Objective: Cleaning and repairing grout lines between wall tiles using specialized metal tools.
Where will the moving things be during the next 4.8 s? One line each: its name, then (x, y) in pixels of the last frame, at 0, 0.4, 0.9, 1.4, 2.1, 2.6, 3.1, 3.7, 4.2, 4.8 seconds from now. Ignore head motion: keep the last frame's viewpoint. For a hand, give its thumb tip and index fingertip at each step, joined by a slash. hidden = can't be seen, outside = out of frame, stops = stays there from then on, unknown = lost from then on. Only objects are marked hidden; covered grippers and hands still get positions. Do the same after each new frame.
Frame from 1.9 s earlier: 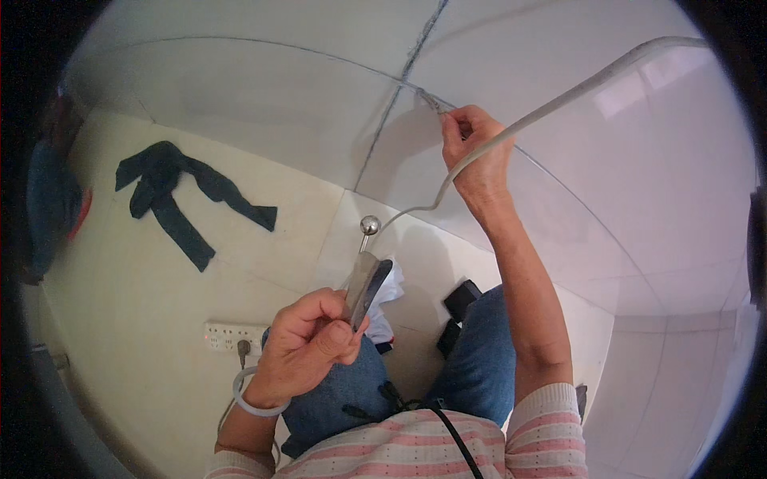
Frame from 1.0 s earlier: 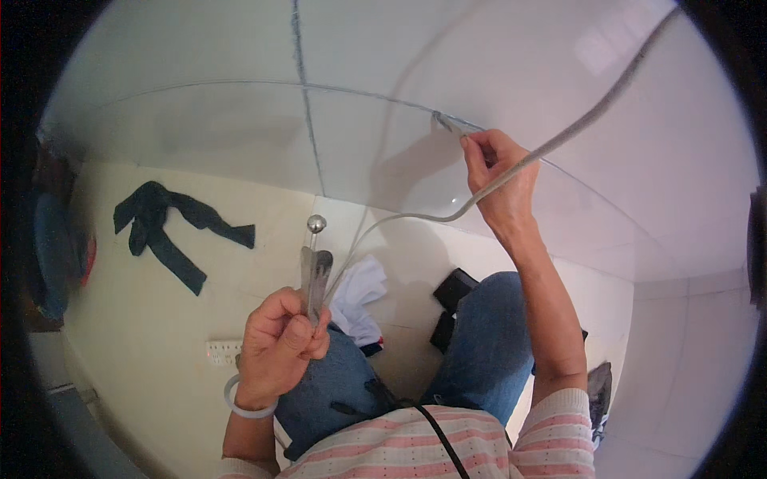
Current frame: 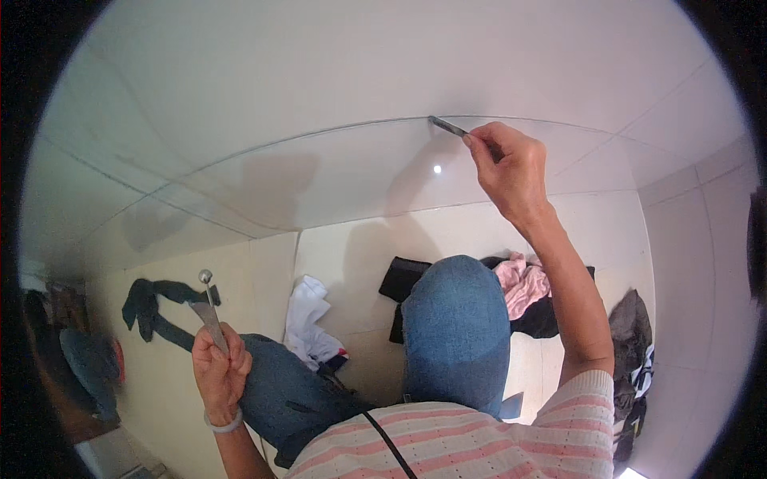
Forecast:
small metal grout tool: (457, 131) (562, 138) (630, 146) (621, 153) (609, 157) (629, 138) (709, 101) hidden hidden hidden
metal scraper and ball-tipped tool bunch: (211, 321) (259, 330) (315, 331) (329, 328) (343, 321) (371, 314) (367, 314) (363, 273) (353, 266) (352, 267)
left hand: (212, 348)/(223, 342) (259, 361)/(266, 352) (318, 380)/(313, 356) (334, 379)/(330, 361) (347, 375)/(344, 353) (359, 372)/(364, 353) (350, 374)/(351, 361) (354, 337)/(359, 315) (341, 319)/(354, 309) (343, 321)/(346, 314)
right hand: (475, 139)/(479, 139) (575, 149)/(577, 150) (639, 160)/(640, 158) (623, 166)/(616, 169) (610, 171)/(603, 170) (634, 155)/(631, 155) (714, 124)/(706, 122) unknown

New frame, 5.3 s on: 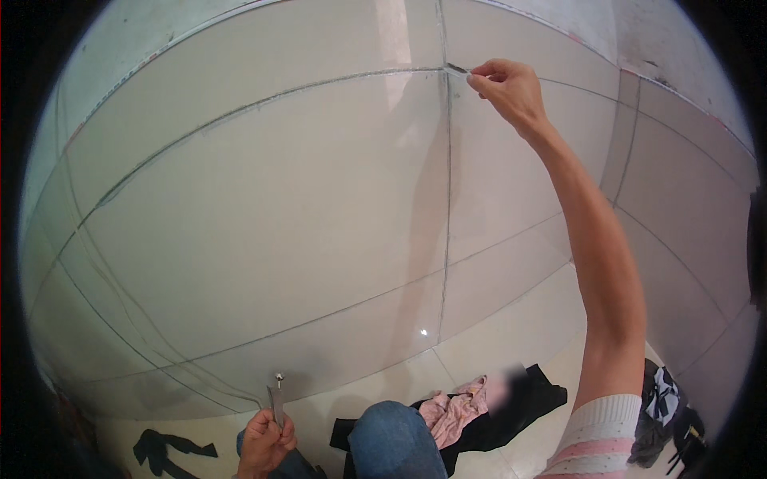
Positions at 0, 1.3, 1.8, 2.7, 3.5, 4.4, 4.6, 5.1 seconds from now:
small metal grout tool: (463, 71) (470, 74) (472, 76) (471, 77) (474, 73) (477, 80) (472, 84) (461, 83)
right hand: (474, 79)/(475, 78) (485, 80)/(484, 77) (484, 82)/(483, 81) (486, 83)/(483, 80) (486, 77)/(486, 76) (488, 88)/(485, 82) (481, 91)/(477, 86) (470, 89)/(467, 87)

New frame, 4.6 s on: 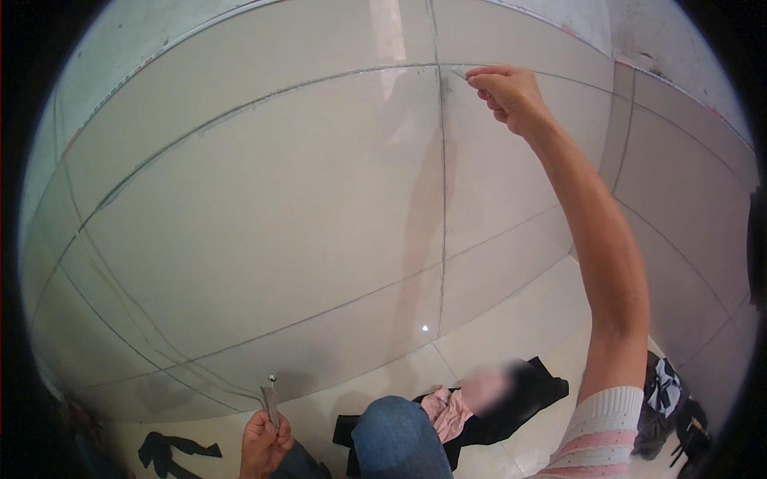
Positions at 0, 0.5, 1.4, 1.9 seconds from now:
small metal grout tool: (464, 75) (453, 75) (423, 77) (278, 118)
left hand: (269, 424)/(273, 423) (270, 424)/(274, 421) (266, 423)/(268, 427) (253, 419)/(254, 424)
right hand: (473, 83)/(469, 78) (462, 81)/(459, 79) (437, 84)/(443, 84) (288, 118)/(299, 115)

